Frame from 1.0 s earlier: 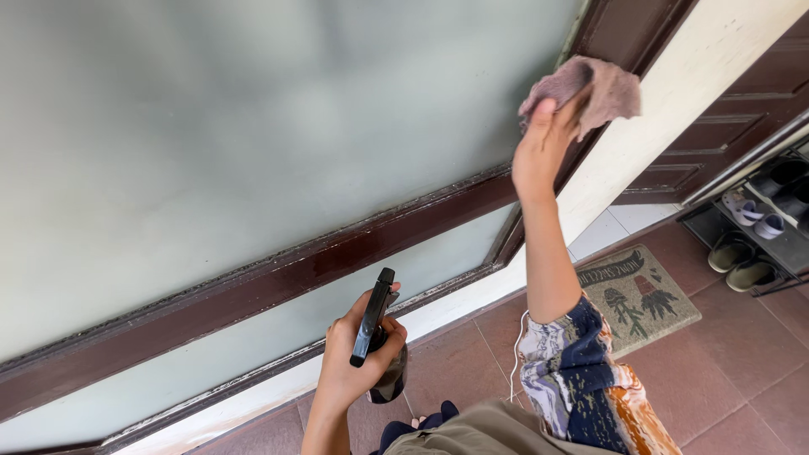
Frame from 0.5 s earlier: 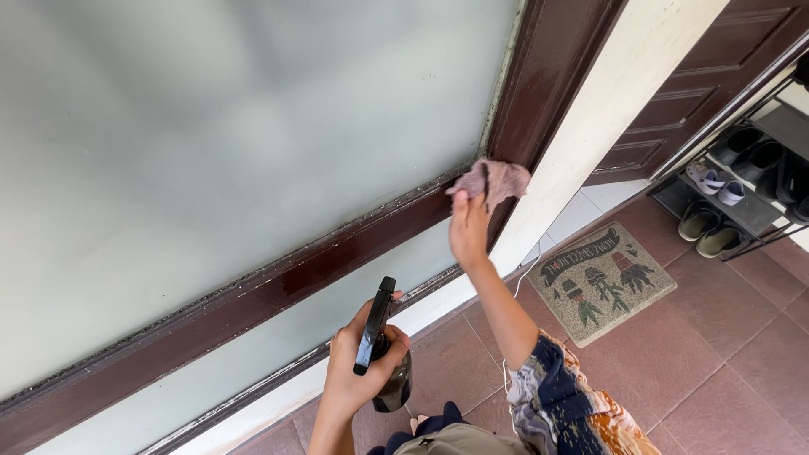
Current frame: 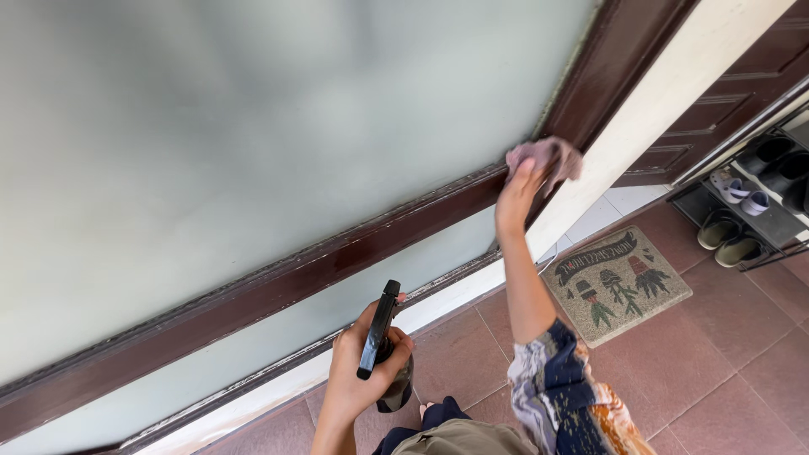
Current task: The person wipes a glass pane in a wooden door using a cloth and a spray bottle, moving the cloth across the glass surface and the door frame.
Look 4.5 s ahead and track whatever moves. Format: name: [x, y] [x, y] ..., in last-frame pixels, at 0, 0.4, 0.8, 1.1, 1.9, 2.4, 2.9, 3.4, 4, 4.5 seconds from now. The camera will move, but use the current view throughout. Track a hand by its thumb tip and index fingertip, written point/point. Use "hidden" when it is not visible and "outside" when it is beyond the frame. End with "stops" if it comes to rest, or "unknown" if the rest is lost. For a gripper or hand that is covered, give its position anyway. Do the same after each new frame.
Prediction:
pink cleaning cloth: [547, 159] [456, 190] [455, 205] [415, 227] [449, 204] [417, 220] [430, 207] [492, 180] [507, 184] [576, 86]
black spray bottle: [387, 354] [375, 363] [366, 391] [365, 382] [386, 339] [409, 310] [409, 315] [399, 328] [425, 312] [434, 313]
left hand: [408, 345]/[401, 299] [394, 356]/[389, 310] [390, 378]/[377, 327] [386, 370]/[373, 324] [402, 327]/[381, 289] [426, 300]/[405, 265] [424, 301]/[399, 271] [411, 312]/[384, 282] [441, 297]/[417, 263] [449, 300]/[426, 264]
right hand: [525, 161]/[531, 157] [431, 209]/[463, 176] [417, 223]/[422, 213] [384, 246]/[402, 255] [425, 223]/[442, 228] [392, 238]/[414, 230] [393, 242]/[416, 251] [458, 201]/[466, 209] [470, 202]/[483, 178] [529, 116]/[567, 90]

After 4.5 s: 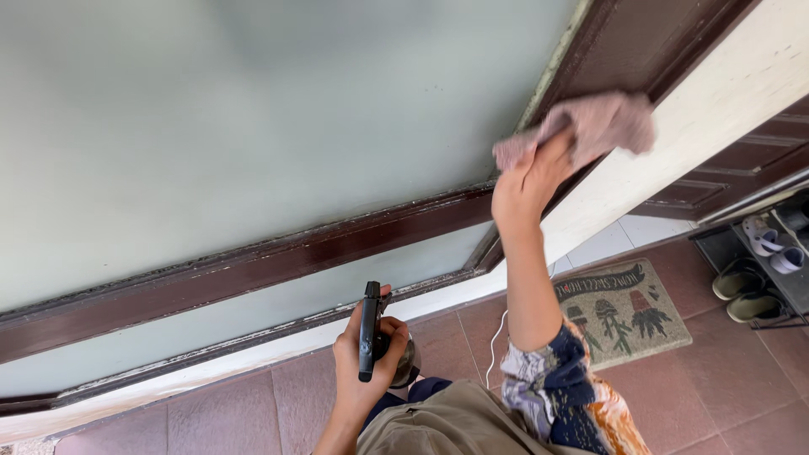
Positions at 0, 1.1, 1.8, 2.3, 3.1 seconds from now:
pink cleaning cloth: [587, 125] [545, 182] [554, 161] [487, 159] [471, 178]
black spray bottle: [380, 341] [400, 340] [394, 341] [387, 338] [375, 350]
left hand: [400, 330]/[384, 287] [418, 330]/[404, 284] [411, 331]/[400, 286] [405, 328]/[392, 283] [395, 337]/[382, 292]
right hand: [528, 148]/[577, 126] [501, 189]/[533, 170] [510, 173]/[517, 178] [444, 183]/[490, 141] [421, 202]/[444, 196]

